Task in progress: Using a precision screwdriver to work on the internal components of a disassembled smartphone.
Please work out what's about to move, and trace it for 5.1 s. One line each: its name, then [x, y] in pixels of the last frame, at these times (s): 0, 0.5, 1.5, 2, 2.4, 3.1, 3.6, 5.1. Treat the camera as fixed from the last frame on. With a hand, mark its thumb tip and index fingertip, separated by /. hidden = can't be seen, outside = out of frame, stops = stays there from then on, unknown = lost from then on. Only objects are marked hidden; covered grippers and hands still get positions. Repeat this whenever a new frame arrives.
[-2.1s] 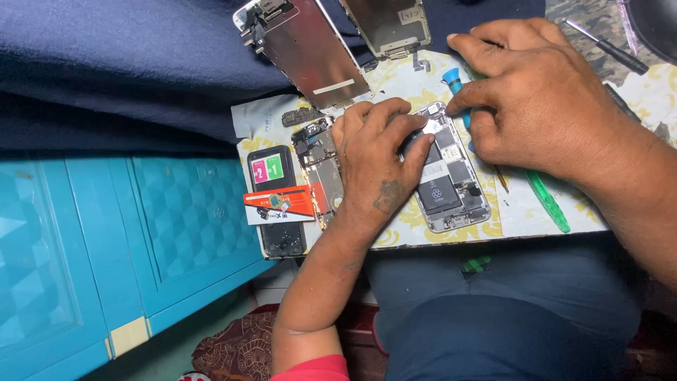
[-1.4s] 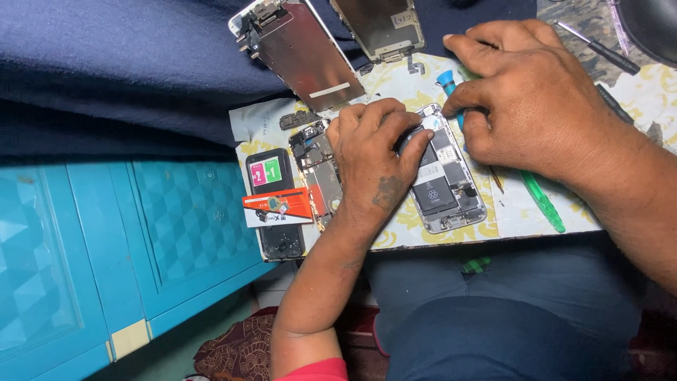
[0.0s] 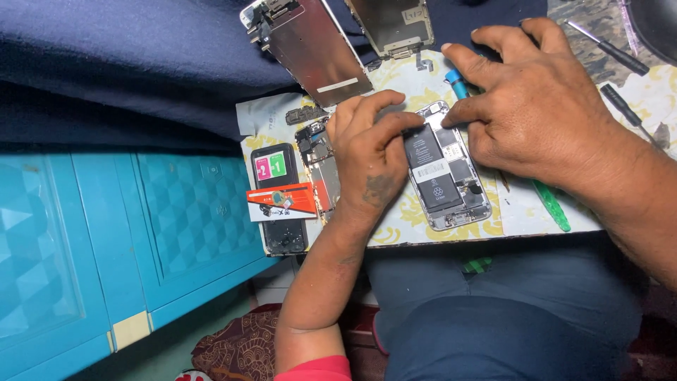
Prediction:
left hand: [390, 129]/[420, 124] [399, 132]/[429, 123] [397, 125]/[410, 116] [420, 129]/[421, 117] [421, 128]/[424, 116] [424, 131]/[424, 124] [422, 131]/[431, 121] [436, 134]/[436, 123]
right hand: [477, 121]/[448, 123] [472, 118]/[446, 116] [467, 125]/[439, 121] [471, 118]/[445, 120] [470, 119]/[445, 118] [469, 120]/[447, 116] [467, 120]/[443, 116] [495, 62]/[469, 67]

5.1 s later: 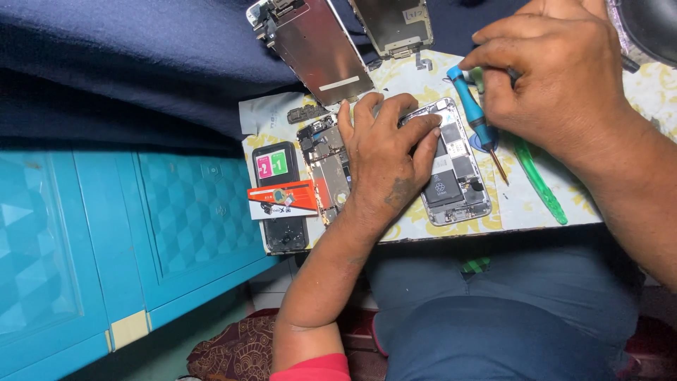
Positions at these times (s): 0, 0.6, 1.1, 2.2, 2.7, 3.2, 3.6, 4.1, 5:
blue precision screwdriver: [476, 119] [476, 119] [447, 78] [443, 45] [491, 58] [457, 78] [341, 116] [316, 115] [314, 114]
left hand: [437, 131]/[436, 121] [435, 131]/[435, 122] [421, 123]/[426, 115] [367, 114]/[370, 98] [348, 119]/[354, 102] [310, 179]/[313, 164] [313, 190]/[317, 178] [314, 187]/[306, 172] [315, 187]/[307, 171]
right hand: [493, 61]/[468, 66] [469, 73]/[454, 75] [453, 91]/[456, 83] [477, 50]/[460, 43] outside/[528, 7] outside [402, 48]/[414, 19] [370, 73]/[375, 55] [365, 76]/[367, 59]

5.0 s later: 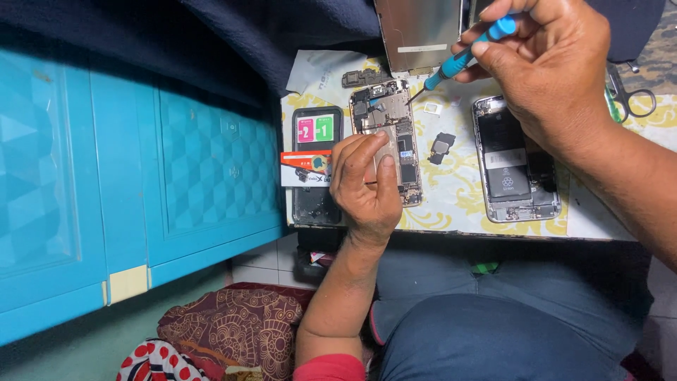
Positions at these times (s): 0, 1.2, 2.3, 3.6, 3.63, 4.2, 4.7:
blue precision screwdriver: [459, 61] [466, 58] [459, 63] [469, 58] [469, 58] [508, 37] [563, 13]
left hand: [384, 157]/[381, 138] [399, 124]/[392, 104] [398, 116]/[396, 105] [385, 110]/[389, 99] [384, 110]/[389, 98] [423, 129]/[409, 94] [487, 121]/[472, 85]
right hand: [471, 42]/[484, 21] [492, 28]/[506, 1] [487, 30]/[499, 13] [498, 26]/outside [498, 24]/outside outside outside

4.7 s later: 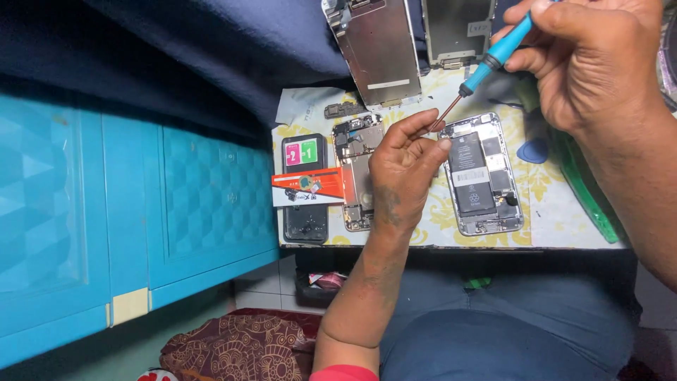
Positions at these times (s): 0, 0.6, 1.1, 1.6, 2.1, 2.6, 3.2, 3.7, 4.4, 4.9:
blue precision screwdriver: [497, 55] [498, 58] [494, 60] [497, 57] [512, 62] [512, 64] [513, 66] [512, 68] [510, 72] [508, 72]
left hand: [447, 145]/[434, 114] [419, 137]/[448, 126] [427, 133]/[446, 129] [431, 134]/[441, 134] [419, 141]/[428, 146] [419, 138]/[432, 138] [423, 145]/[429, 145] [420, 143]/[428, 153] [420, 137]/[431, 149] [419, 138]/[432, 150]
right hand: [531, 10]/[524, 16] [527, 9]/[532, 10] [522, 13]/[529, 11] [529, 10]/[530, 11] [555, 16]/[539, 17] [554, 16]/outside [559, 20]/outside [557, 22]/outside [556, 32]/outside [556, 30]/outside

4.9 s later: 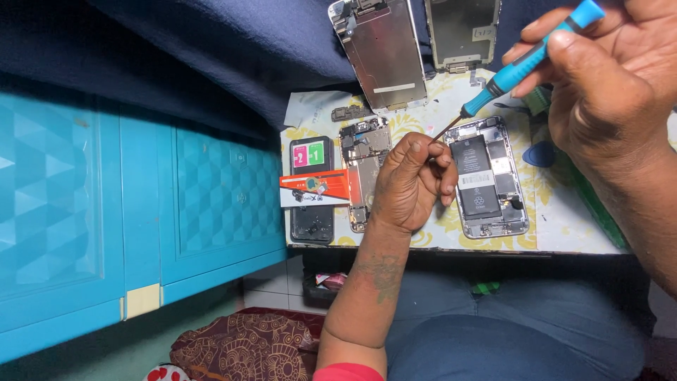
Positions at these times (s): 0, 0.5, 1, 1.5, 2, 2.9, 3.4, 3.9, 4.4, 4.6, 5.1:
right hand: [556, 36]/outside [550, 44]/[568, 4] [550, 30]/outside [549, 41]/[558, 12] [548, 44]/[554, 9] [548, 37]/[555, 26] [557, 43]/outside [553, 45]/[570, 0] [552, 48]/[575, 3] [553, 49]/[577, 8] [558, 45]/outside

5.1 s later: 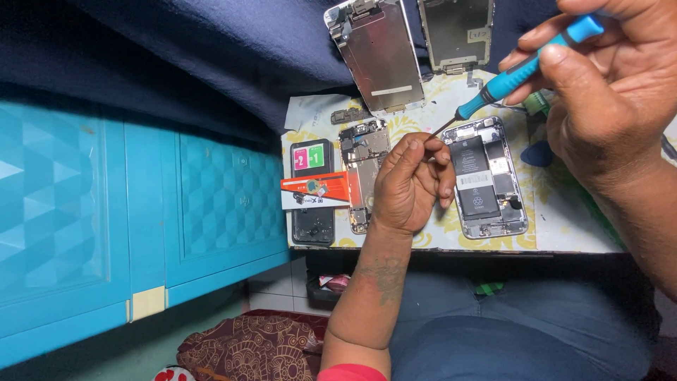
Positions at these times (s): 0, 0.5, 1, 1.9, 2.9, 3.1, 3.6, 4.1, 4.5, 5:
right hand: [549, 47]/[570, 1] [549, 49]/[572, 7] [550, 48]/[572, 7] [537, 56]/[556, 26] [540, 54]/[562, 20] [538, 55]/[562, 22] [542, 54]/[565, 19] [540, 52]/[563, 21] [545, 50]/[567, 16] [547, 48]/[567, 14]

